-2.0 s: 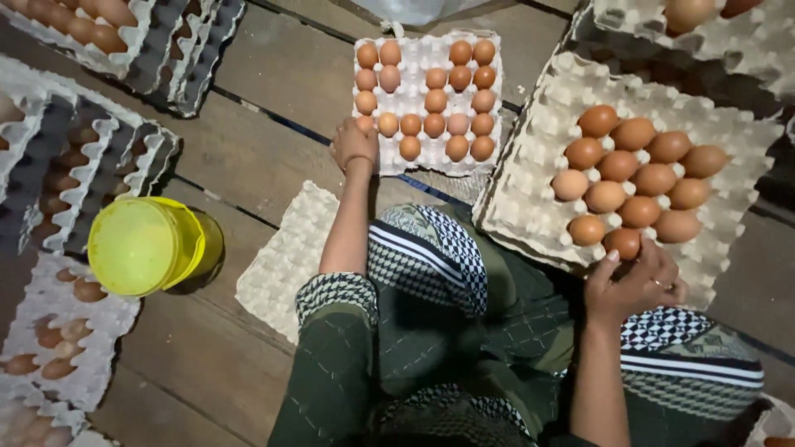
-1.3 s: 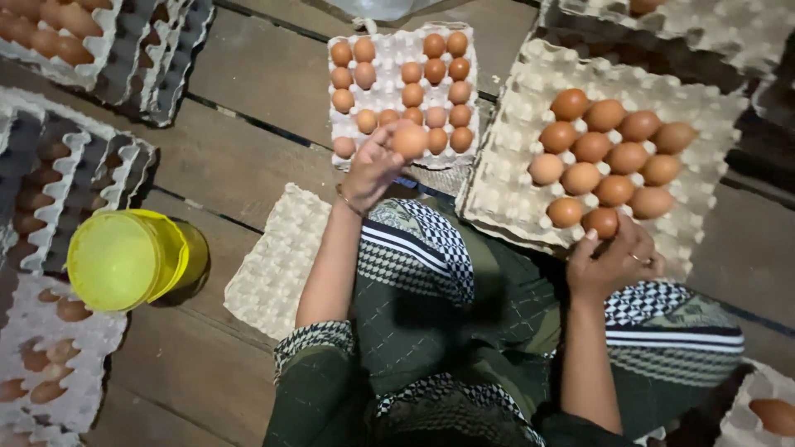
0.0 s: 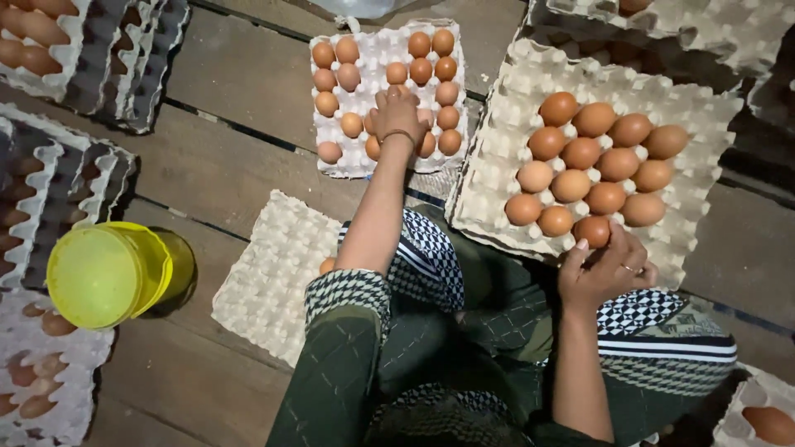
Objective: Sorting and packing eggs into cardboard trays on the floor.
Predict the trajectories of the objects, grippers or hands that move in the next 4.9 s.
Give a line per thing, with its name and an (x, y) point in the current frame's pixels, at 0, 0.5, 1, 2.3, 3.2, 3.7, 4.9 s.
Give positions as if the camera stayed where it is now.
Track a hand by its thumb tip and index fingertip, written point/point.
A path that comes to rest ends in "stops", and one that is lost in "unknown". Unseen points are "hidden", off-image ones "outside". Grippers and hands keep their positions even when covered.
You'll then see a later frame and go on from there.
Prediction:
dark brown egg: (445, 68) (445, 68) (446, 58) (516, 132) stops
left hand: (424, 114)/(413, 98) (429, 75)/(425, 66) (450, 68)/(438, 59) (510, 149)/(518, 113) (452, 82)/(438, 55) (387, 95)/(386, 98) (388, 132)/(385, 135)

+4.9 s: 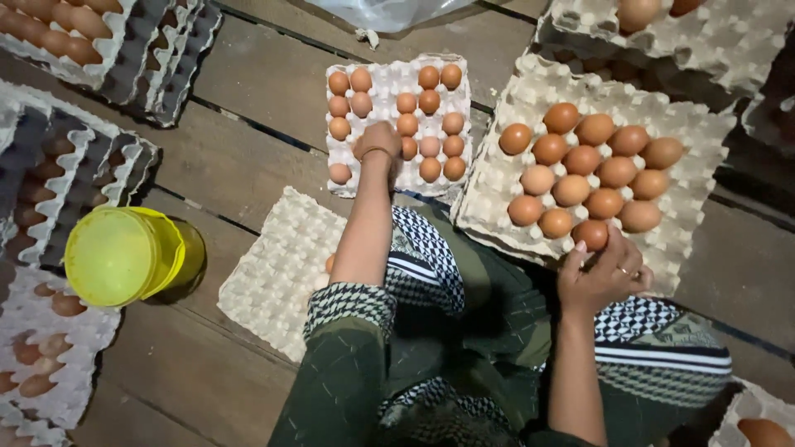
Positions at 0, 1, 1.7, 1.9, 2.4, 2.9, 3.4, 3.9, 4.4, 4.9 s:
light brown egg: (406, 103) (497, 171) (508, 173) (513, 168) stops
brown egg: (338, 106) (338, 106) (338, 106) (338, 106) (348, 101) (343, 103) (338, 148) hidden hidden hidden
pale pinkish egg: (430, 147) (430, 147) (430, 147) (430, 147) (430, 147) (430, 147) (430, 147) (430, 147) (430, 147) (449, 144)
left hand: (397, 134)/(394, 138) (489, 179)/(493, 156) (496, 182)/(505, 147) (426, 112)/(423, 92) (355, 101)/(345, 96) (339, 113)/(334, 94) (340, 132)/(340, 128) (377, 158)/(374, 139) (437, 145)/(438, 142) (434, 136)/(423, 120)

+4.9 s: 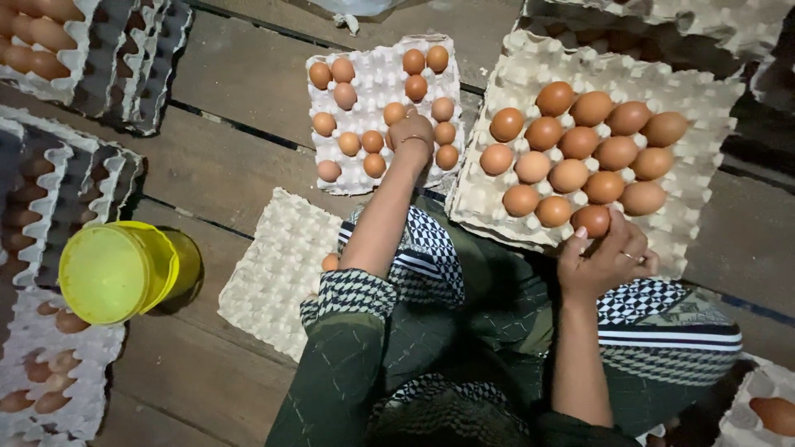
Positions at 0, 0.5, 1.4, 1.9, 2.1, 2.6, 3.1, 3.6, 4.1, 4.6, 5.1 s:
brown egg: hidden (418, 162) hidden hidden (467, 226) (528, 248) (632, 223) (629, 220) (624, 235) stops
pale pinkish egg: (432, 136) (446, 133) (486, 179) (482, 191) stops
left hand: (422, 126)/(409, 110) (431, 133)/(447, 118) (489, 190)/(476, 168) (462, 179)/(461, 164) (425, 186)/(470, 186) (515, 228)/(525, 207) (595, 237)/(612, 203) (587, 233)/(609, 207) (360, 145)/(370, 148) (343, 181)/(327, 166) (311, 157)/(319, 154)
right hand: (581, 229)/(608, 208) (577, 227)/(610, 208) (533, 242)/(532, 238) (535, 245)/(531, 241) (528, 254)/(533, 241) (510, 255)/(532, 243) (608, 211)/(654, 216) (607, 221)/(647, 210) (564, 244)/(581, 233) stops

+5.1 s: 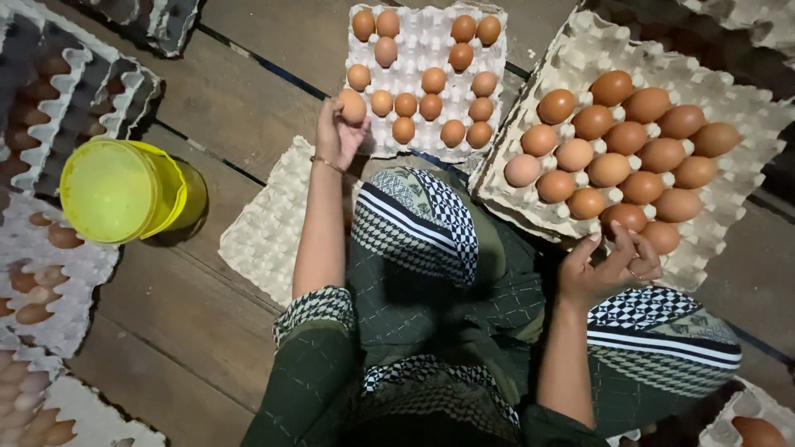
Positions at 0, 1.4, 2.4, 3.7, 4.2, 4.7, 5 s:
pinkish brown egg: (352, 107) hidden hidden (666, 273) (713, 244) (697, 249) (697, 249)
brown egg: (481, 109) hidden (545, 53) (576, 57) stops
left hand: (338, 102)/(346, 100) (480, 104)/(476, 91) (538, 64)/(543, 36) (654, 268)/(664, 238) (552, 179)/(554, 128) (499, 107)/(507, 82) (500, 118)/(514, 94)
right hand: (598, 236)/(612, 223) (595, 232)/(591, 227) (592, 232)/(595, 223) (640, 276)/(667, 249) (678, 244)/(715, 234) outside (715, 216)/(722, 188)

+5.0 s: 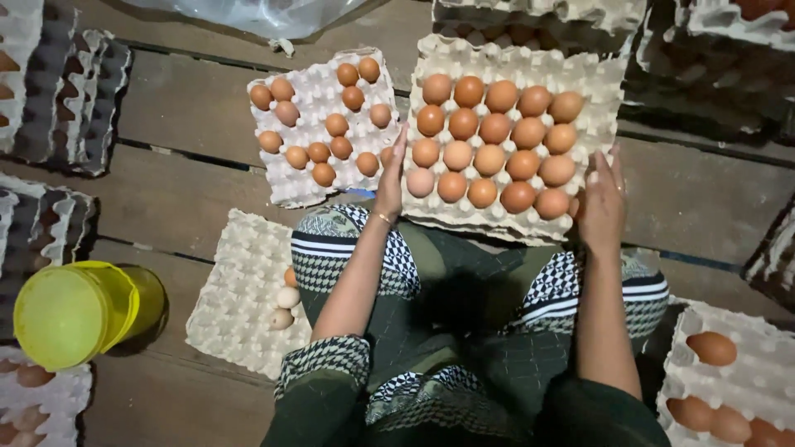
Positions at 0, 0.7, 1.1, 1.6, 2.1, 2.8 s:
brown egg: (318, 151) hidden hidden (335, 150) hidden hidden
brown egg: (340, 147) (340, 147) (340, 147) (343, 148) (345, 150) (471, 201)
left hand: (400, 148)/(409, 126) (333, 112)/(332, 100) (325, 155)/(315, 143) (330, 153)/(338, 137) (346, 148)/(337, 144) (455, 201)/(462, 183)
right hand: (592, 177)/(593, 154) (661, 186)/(613, 158) (649, 179)/(607, 158) (650, 182)/(606, 163) (647, 182)/(606, 163) (475, 236)/(503, 198)

